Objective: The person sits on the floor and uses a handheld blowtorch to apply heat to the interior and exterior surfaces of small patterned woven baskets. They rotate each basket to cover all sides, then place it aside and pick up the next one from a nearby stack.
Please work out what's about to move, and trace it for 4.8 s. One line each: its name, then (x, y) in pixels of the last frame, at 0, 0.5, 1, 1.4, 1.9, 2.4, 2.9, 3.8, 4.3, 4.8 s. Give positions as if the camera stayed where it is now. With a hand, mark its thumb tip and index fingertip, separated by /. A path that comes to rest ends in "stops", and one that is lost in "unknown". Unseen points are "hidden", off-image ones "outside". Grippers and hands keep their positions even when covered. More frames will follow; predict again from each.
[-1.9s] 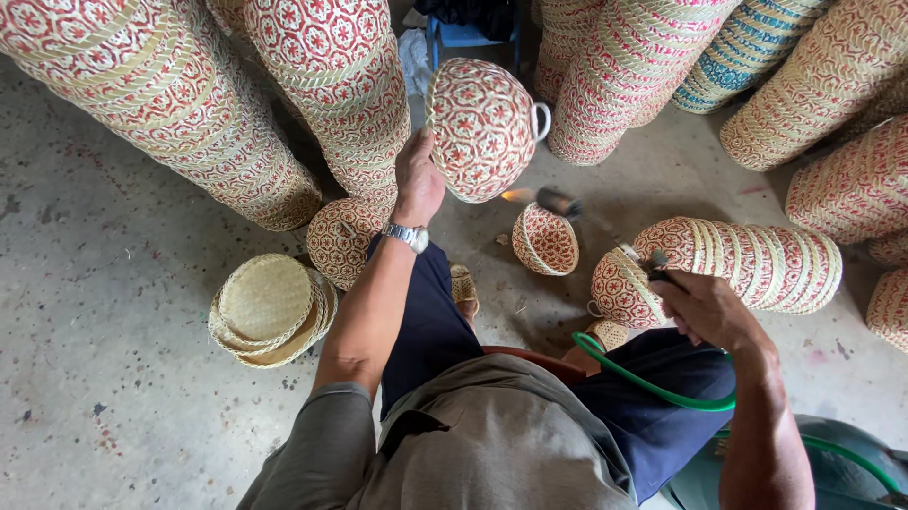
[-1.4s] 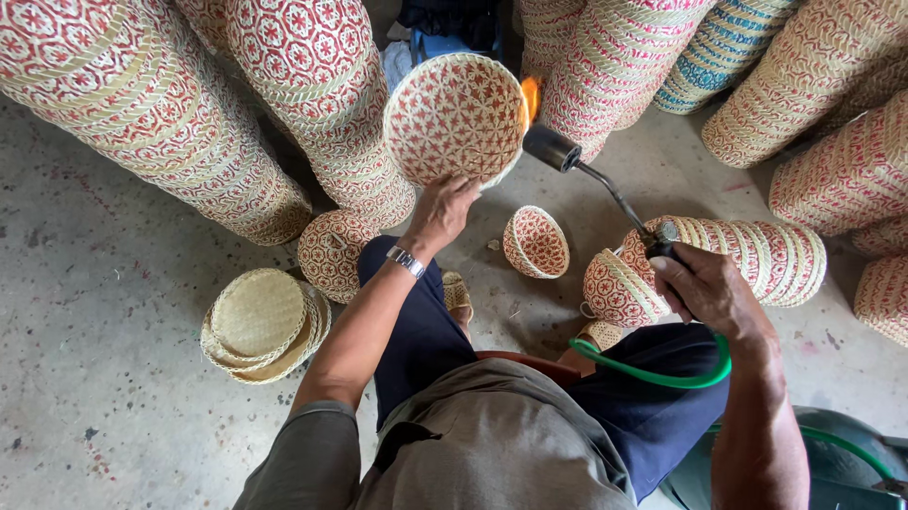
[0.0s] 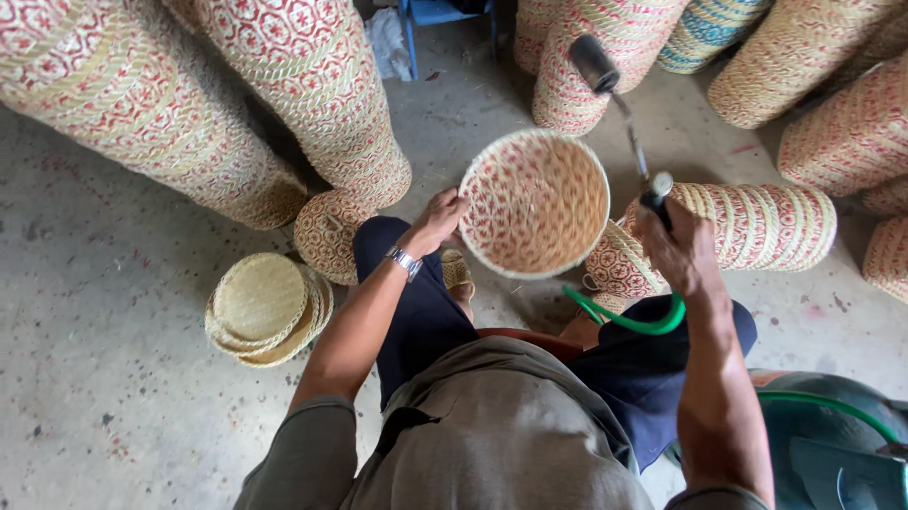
red-patterned woven basket: (533, 204) (489, 126) (442, 110) (464, 126) (497, 142) (506, 151) (509, 154) (536, 187) (473, 156) (448, 122)
blowtorch with green hose: (637, 152) (564, 208) (558, 243) (599, 196) (567, 220) (620, 197) (559, 223) (633, 174) (629, 213) (602, 214)
left hand: (466, 199)/(472, 203) (450, 185)/(442, 166) (432, 178)/(410, 164) (426, 180)/(408, 158) (449, 181)/(444, 163) (452, 171)/(452, 149) (453, 176)/(451, 156) (543, 260)/(553, 250) (404, 157)/(419, 161) (388, 153)/(400, 140)
right hand: (638, 215)/(639, 228) (573, 253)/(589, 254) (584, 287)/(593, 278) (616, 250)/(621, 274) (588, 257)/(596, 266) (628, 248)/(630, 271) (588, 267)/(593, 271) (610, 224)/(615, 240) (657, 271)/(654, 298) (630, 274)/(628, 294)

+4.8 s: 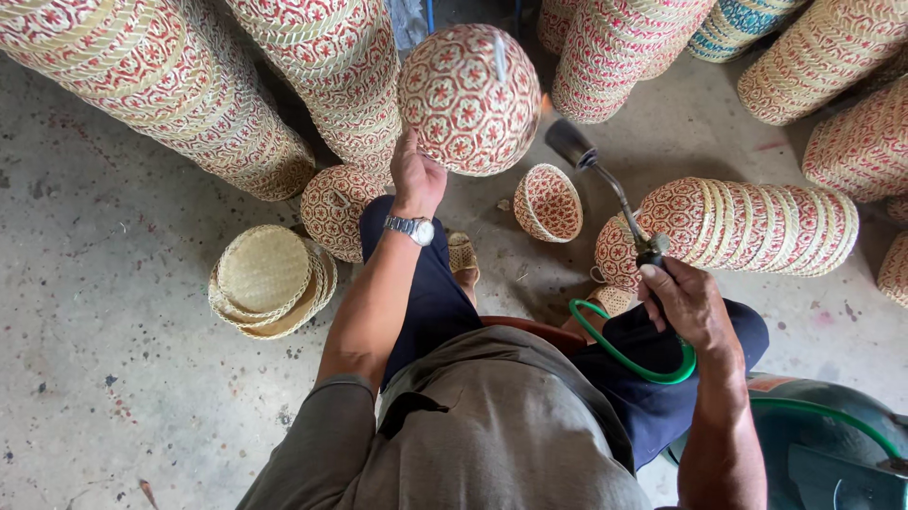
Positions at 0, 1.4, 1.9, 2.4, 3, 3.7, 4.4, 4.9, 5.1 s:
red-patterned woven basket: (468, 99) (439, 128) (327, 179) (337, 195) (340, 200) stops
red-patterned woven basket: (548, 204) (548, 204) (548, 204) (548, 204) (548, 204) (548, 204) (531, 198) (505, 176) (502, 127)
blowtorch with green hose: (624, 205) (657, 174) (644, 163) (680, 184) (665, 177) (650, 170) (657, 160) (645, 163) (620, 169)
left hand: (404, 128)/(417, 115) (427, 193)/(429, 179) (284, 221)/(288, 207) (301, 222)/(302, 211) (323, 197)/(297, 177) (347, 165)/(324, 141) (530, 191)/(500, 173) (504, 192)/(494, 191) (494, 156)/(480, 153)
right hand: (648, 268)/(644, 289) (665, 235)/(663, 261) (653, 226)/(649, 247) (681, 235)/(681, 259) (666, 239)/(662, 256) (647, 224)/(640, 244) (643, 207)/(638, 207) (637, 207)/(631, 214) (619, 215)/(617, 234)

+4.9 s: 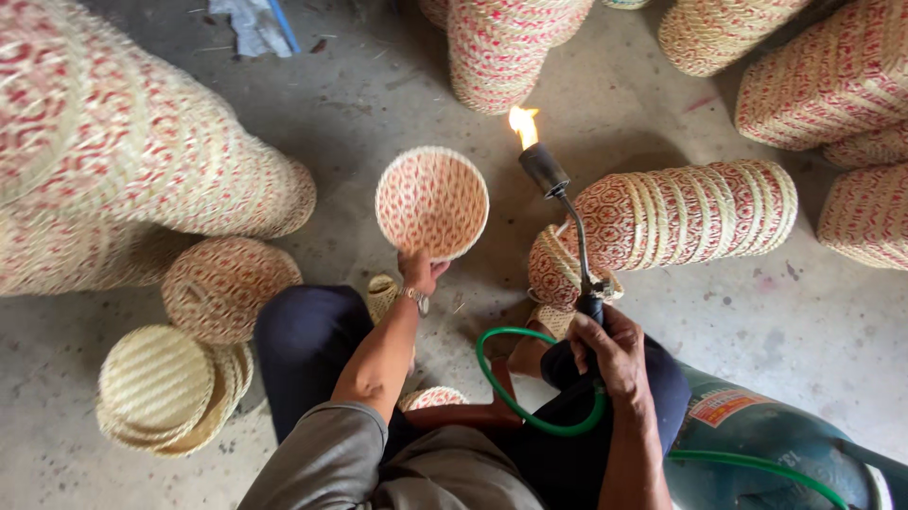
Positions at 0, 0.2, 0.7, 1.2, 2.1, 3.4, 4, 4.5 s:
red-patterned woven basket: (431, 204) (410, 163) (386, 183) (421, 218) (445, 231) (472, 302) (392, 231) (351, 225)
blowtorch with green hose: (583, 251) (553, 269) (538, 343) (522, 358) (499, 344) (633, 327) (484, 362) (490, 400)
left hand: (429, 242)/(418, 235) (404, 220)/(388, 212) (350, 263)/(320, 229) (365, 283)/(349, 249) (379, 301)/(370, 260) (391, 332)/(399, 311) (359, 322)/(328, 286) (331, 324)/(291, 287)
right hand: (580, 316)/(574, 320) (559, 335)/(560, 354) (549, 408)/(553, 427) (532, 430)/(542, 446) (506, 414)/(518, 417) (614, 394)/(608, 396) (505, 427)/(517, 415) (518, 465)/(529, 451)

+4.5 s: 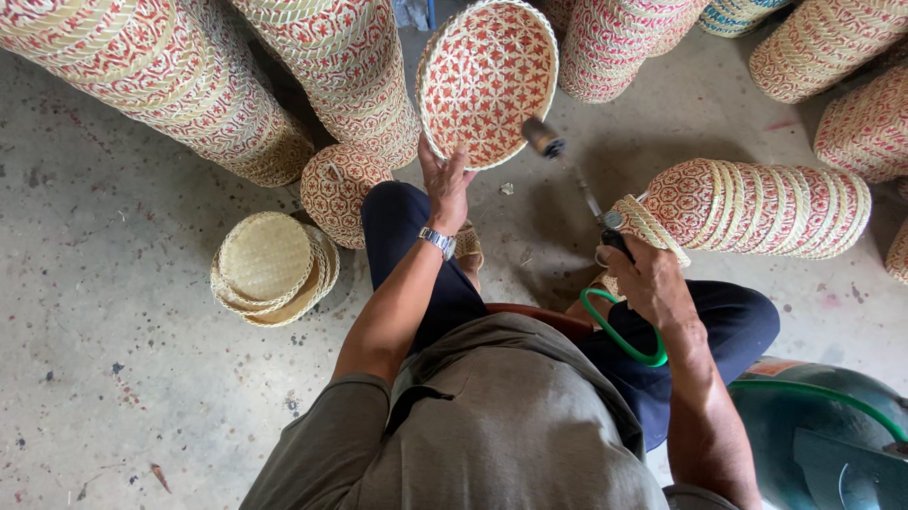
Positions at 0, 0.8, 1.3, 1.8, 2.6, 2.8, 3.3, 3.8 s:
red-patterned woven basket: (487, 85) (510, 103) (508, 119) (511, 119) (485, 105) (498, 97) (484, 85) (456, 94)
blowtorch with green hose: (589, 197) (607, 188) (626, 157) (634, 168) (641, 197) (641, 186) (637, 178) (639, 171)
left hand: (461, 149)/(431, 127) (472, 147)/(452, 128) (450, 114)/(429, 93) (460, 83)/(447, 68) (488, 58)/(493, 9) (497, 81)/(488, 42) (457, 101)/(465, 81) (387, 76)/(399, 78)
right hand: (605, 252)/(613, 249) (619, 244)/(616, 248) (646, 212)/(643, 241) (654, 237)/(647, 264) (668, 255)/(654, 280) (660, 250)/(650, 274) (660, 238)/(652, 265) (678, 229)/(668, 254)

